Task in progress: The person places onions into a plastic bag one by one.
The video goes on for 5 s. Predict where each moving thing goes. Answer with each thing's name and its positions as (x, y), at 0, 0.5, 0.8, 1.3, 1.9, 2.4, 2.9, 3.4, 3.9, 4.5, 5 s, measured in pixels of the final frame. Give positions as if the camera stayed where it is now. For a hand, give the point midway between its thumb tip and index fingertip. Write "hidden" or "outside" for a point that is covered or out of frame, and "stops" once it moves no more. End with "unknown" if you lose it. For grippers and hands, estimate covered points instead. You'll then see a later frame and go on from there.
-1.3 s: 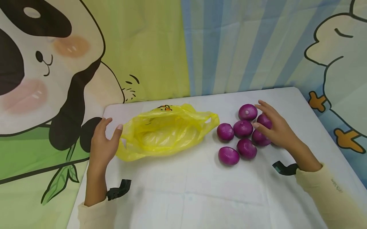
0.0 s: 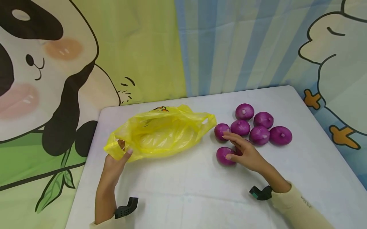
yellow plastic bag: (162, 132) (163, 132) (163, 132) (163, 134) (163, 135) (163, 135) (164, 135) (163, 136) (163, 138) stops
purple onion: (226, 156) (226, 156) (226, 156) (224, 156) (222, 153) (218, 146) (204, 141) (188, 134) (172, 129) (157, 131) (148, 133)
left hand: (124, 144) (127, 146) (130, 147) (130, 148) (128, 150) (130, 150) (132, 153) (133, 154) stops
right hand: (224, 147) (218, 151) (218, 152) (217, 155) (217, 153) (214, 146) (200, 140) (182, 133) (167, 127) (150, 129) (140, 131)

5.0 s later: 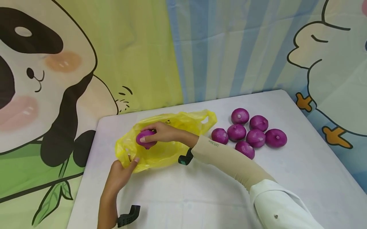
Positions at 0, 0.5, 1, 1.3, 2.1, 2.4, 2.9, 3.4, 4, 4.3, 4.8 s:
yellow plastic bag: (163, 145) (164, 145) (165, 143) (165, 143) (168, 145) (168, 145) (169, 144) (169, 142) (170, 140) stops
purple onion: (147, 139) (150, 134) (153, 131) (154, 132) (159, 142) stops
right hand: (139, 137) (143, 132) (146, 128) (147, 130) (148, 133) (149, 136) (154, 135) (165, 134) (177, 135) (183, 135) (194, 135)

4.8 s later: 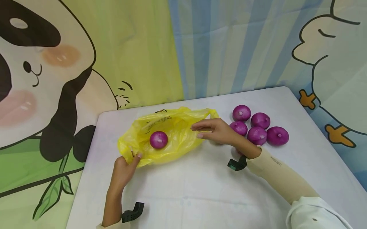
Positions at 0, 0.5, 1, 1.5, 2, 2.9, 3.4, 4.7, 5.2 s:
right hand: (194, 132) (205, 131) (222, 131) (240, 133) (249, 134) (243, 141) (243, 142) (239, 146) (236, 142)

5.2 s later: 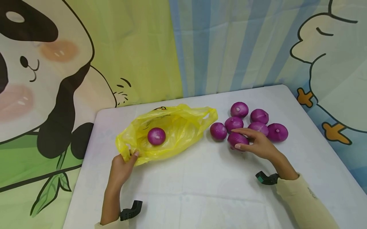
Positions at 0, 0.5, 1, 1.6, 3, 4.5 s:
purple onion: (238, 141) (230, 134) (220, 125) (204, 117) (164, 119) (161, 121)
right hand: (234, 139) (225, 132) (215, 124) (198, 116) (156, 119) (153, 124)

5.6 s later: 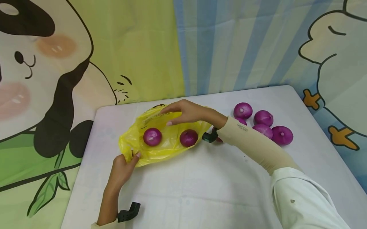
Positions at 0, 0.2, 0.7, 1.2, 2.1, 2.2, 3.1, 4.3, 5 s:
right hand: (163, 119) (165, 118) (175, 117) (186, 118) (215, 116) (219, 115) (215, 127) (213, 135) (213, 132)

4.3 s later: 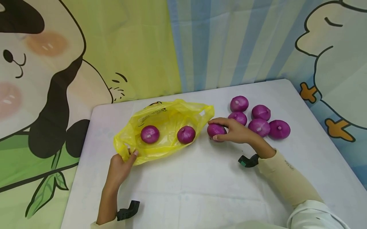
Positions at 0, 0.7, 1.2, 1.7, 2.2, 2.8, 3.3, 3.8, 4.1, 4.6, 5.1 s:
purple onion: (217, 131) (217, 130) (219, 126) (222, 122) (214, 116) (196, 109) (179, 103) (162, 107) (159, 114) (155, 121) (159, 124)
right hand: (210, 131) (210, 129) (214, 124) (216, 119) (209, 113) (190, 105) (174, 99) (156, 103) (152, 112) (148, 121) (152, 122)

